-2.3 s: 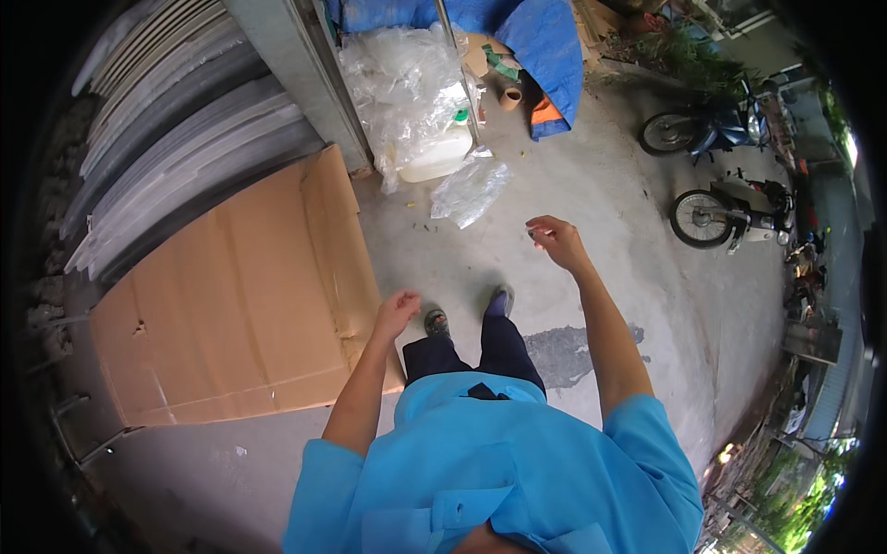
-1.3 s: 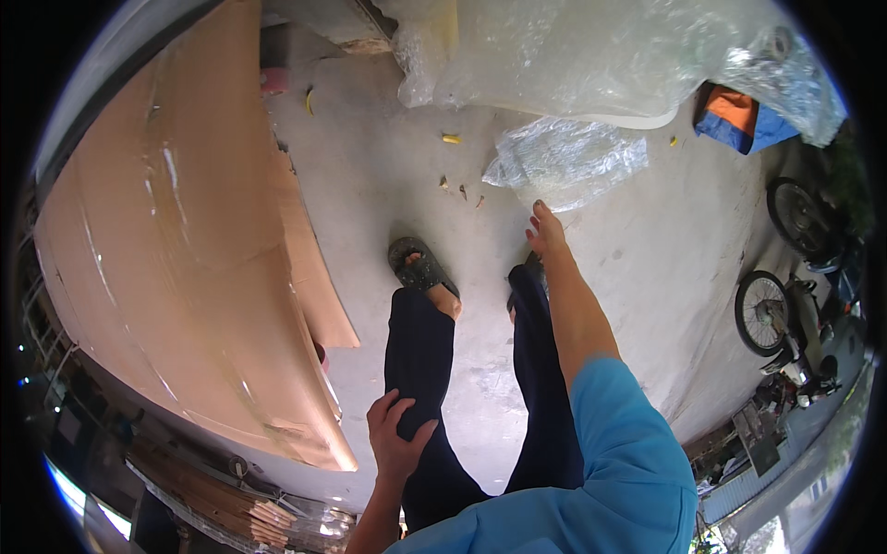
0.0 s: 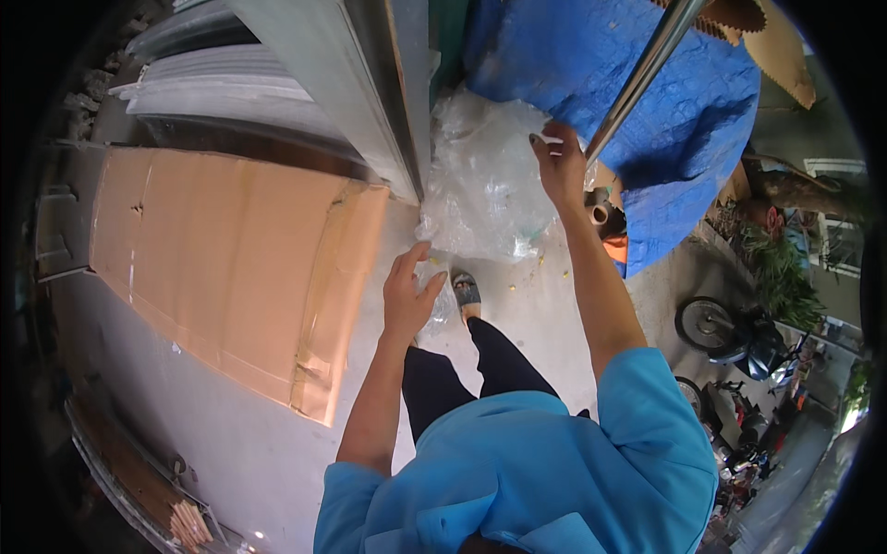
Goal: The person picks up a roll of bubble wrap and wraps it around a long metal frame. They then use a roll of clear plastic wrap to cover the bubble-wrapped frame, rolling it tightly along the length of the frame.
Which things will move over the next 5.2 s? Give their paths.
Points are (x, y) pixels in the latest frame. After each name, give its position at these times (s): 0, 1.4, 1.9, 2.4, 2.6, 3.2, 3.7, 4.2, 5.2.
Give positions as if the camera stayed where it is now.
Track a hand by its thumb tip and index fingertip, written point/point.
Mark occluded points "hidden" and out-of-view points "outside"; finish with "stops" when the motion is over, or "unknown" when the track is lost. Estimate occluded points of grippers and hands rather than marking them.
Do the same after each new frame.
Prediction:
crumpled clear bubble wrap piece: (435, 302) (443, 323) (463, 340) (431, 372) (432, 357) (477, 346) (425, 366) (361, 477) (179, 432)
clear bubble wrap sheet: hidden hidden hidden (507, 200) (499, 205) (449, 219) (297, 406) (266, 551) (118, 460)
left hand: (438, 282)/(423, 251) (438, 329)/(422, 322) (471, 333)/(474, 292) (428, 361)/(414, 345) (426, 349)/(411, 328) (471, 362)/(437, 300) (366, 436)/(298, 418) outside (131, 479)/(128, 471)
right hand: (538, 142)/(547, 135) (542, 212)/(546, 208) (499, 333)/(494, 324) (534, 200)/(541, 197) (545, 218)/(542, 211) (513, 224)/(485, 224) (319, 420)/(312, 418) (244, 533)/(218, 486) (117, 453)/(113, 451)

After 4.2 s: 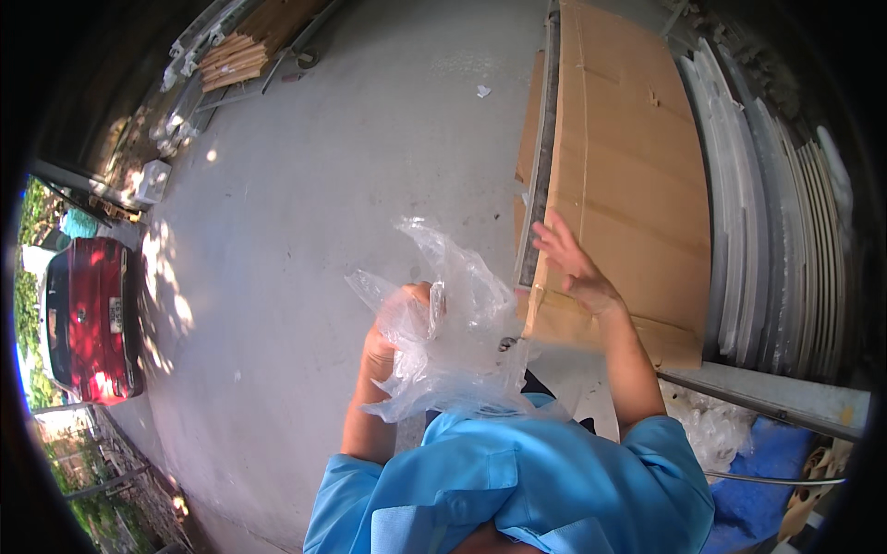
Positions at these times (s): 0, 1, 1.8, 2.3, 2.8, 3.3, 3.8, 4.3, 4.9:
crumpled clear bubble wrap piece: (437, 363) outside outside outside outside outside outside outside outside
clear bubble wrap sheet: (457, 284) outside outside outside outside outside outside outside outside
left hand: (421, 336)/(427, 308) outside outside outside outside outside outside outside outside
right hand: (573, 282)/(557, 211) outside outside outside outside outside outside outside outside

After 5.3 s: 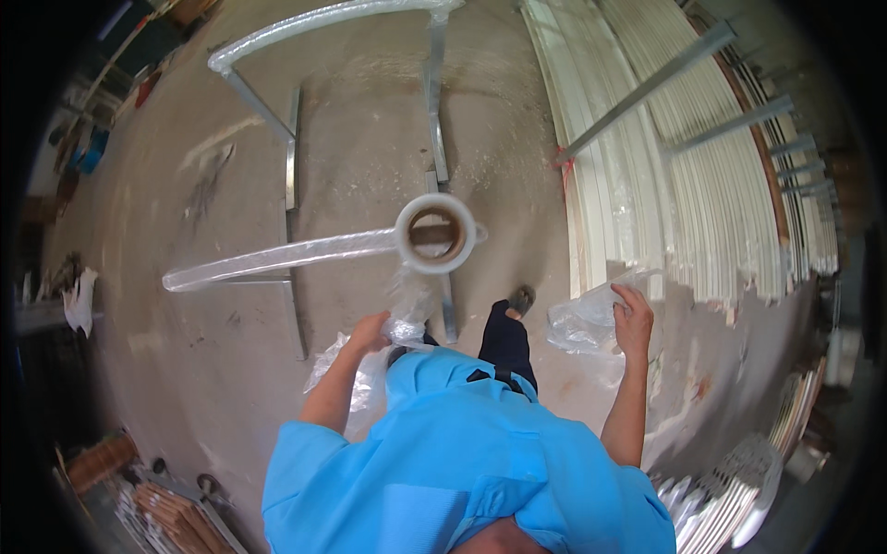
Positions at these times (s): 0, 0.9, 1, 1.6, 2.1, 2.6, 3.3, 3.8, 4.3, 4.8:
crumpled clear bubble wrap piece: (371, 346) (529, 350) (542, 330) (476, 209) (400, 200) (410, 229) (421, 222) (427, 206) stops
clear bubble wrap sheet: (589, 319) (462, 102) (431, 107) (238, 174) (231, 305) (302, 304) (246, 354) (262, 342) (264, 245) (226, 201)
left hand: (388, 342)/(388, 317) (510, 319)/(483, 316) (524, 311)/(502, 315) (478, 202)/(472, 210) (376, 209)/(371, 217) (393, 226)/(403, 230) (430, 221)/(438, 215) (410, 190)/(415, 183) (345, 168)/(373, 205) (272, 172)/(254, 203)
right hand: (620, 305)/(616, 287) (468, 86)/(448, 87) (436, 87)/(416, 91) (240, 151)/(234, 170) (231, 283)/(246, 301) (273, 301)/(280, 313) (201, 340)/(189, 355) (222, 338)/(223, 360) (218, 258)/(222, 272) (191, 214)/(174, 267)

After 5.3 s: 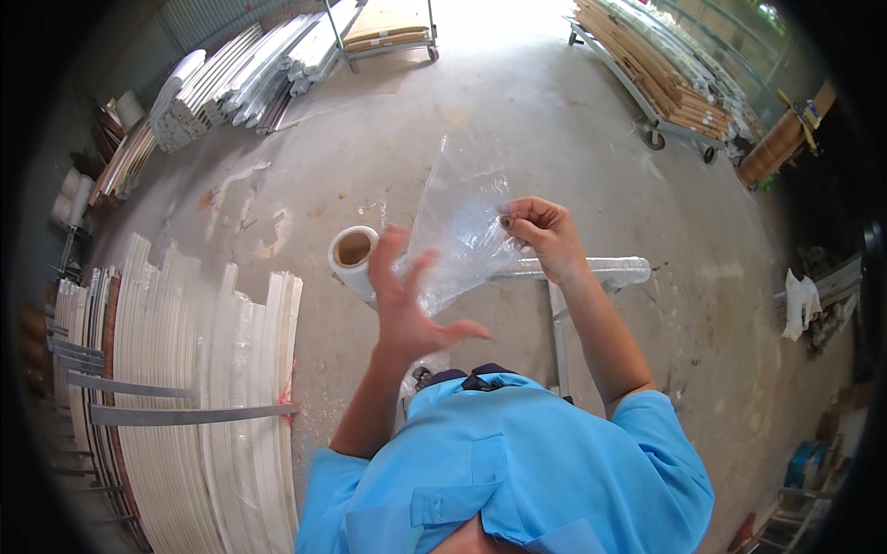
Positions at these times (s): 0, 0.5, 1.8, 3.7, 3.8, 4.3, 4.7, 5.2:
clear bubble wrap sheet: (462, 229) (435, 219) (468, 288) (474, 311) (475, 310) (460, 310) (432, 297) (395, 273)
left hand: (466, 292)/(434, 243) (345, 243)/(349, 245) (428, 315)/(432, 307) (381, 318)/(386, 311) (378, 314)/(385, 307) (401, 288)/(418, 287) (372, 303)/(374, 283) (338, 271)/(329, 257)
right hand: (508, 222)/(499, 211) (499, 246)/(491, 225) (496, 321)/(484, 277) (579, 283)/(572, 278) (578, 287)/(571, 281) (523, 309)/(513, 262) (480, 280)/(482, 279) (416, 266)/(425, 262)

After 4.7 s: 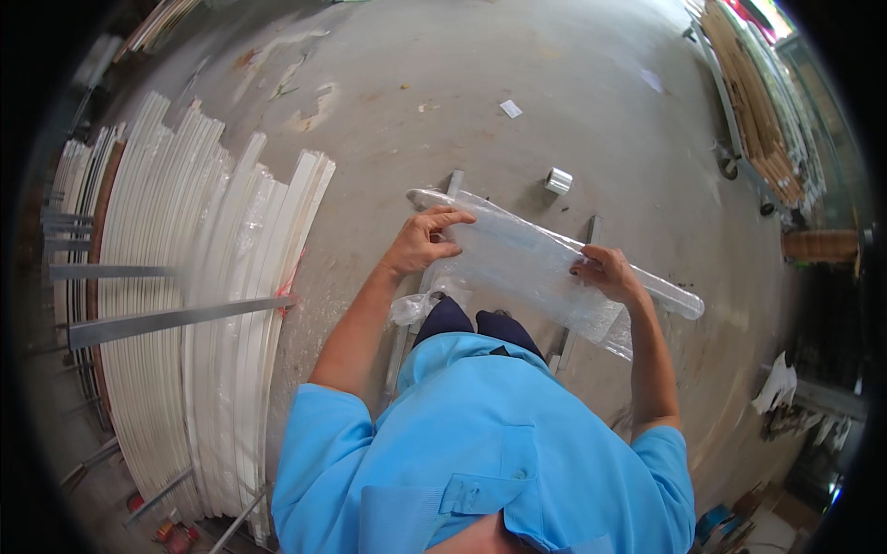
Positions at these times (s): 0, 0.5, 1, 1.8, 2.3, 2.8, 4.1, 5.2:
clear bubble wrap sheet: (527, 266) (486, 217) (479, 221) (507, 161) (487, 217) (491, 221) (506, 231) hidden
left hand: (459, 251)/(469, 228) (423, 195)/(418, 175) (503, 187)/(489, 173) (409, 144)/(394, 156) (418, 199)/(398, 198) (411, 212)/(397, 211) (460, 230)/(437, 210) (450, 225)/(429, 208)
right hand: (576, 265)/(577, 263) (504, 213)/(513, 210) (505, 229)/(508, 222) (525, 194)/(498, 177) (531, 257)/(500, 239) (539, 262)/(506, 248) (545, 250)/(534, 238) (548, 192)/(555, 174)

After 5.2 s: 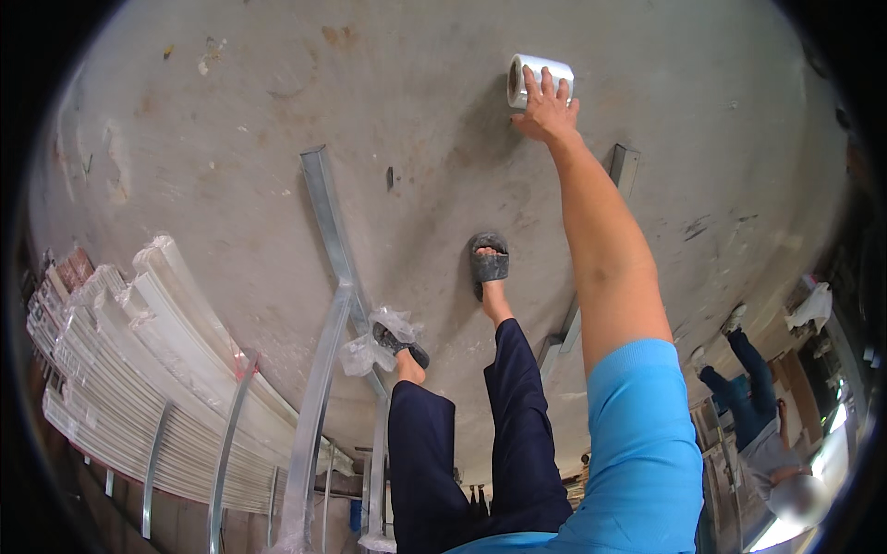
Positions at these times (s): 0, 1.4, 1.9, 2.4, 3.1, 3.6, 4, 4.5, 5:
clear bubble wrap sheet: hidden outside (341, 550) (349, 550) outside stops
roll of clear plastic wrap: (541, 82) (466, 433) outside outside outside outside outside outside outside
left hand: (329, 549)/(298, 540) (330, 533)/(299, 535) (345, 542)/(307, 518) (376, 524)/(336, 548) outside outside outside outside outside
right hand: (516, 119)/(526, 69) (463, 458)/(476, 429) outside outside outside outside outside outside outside

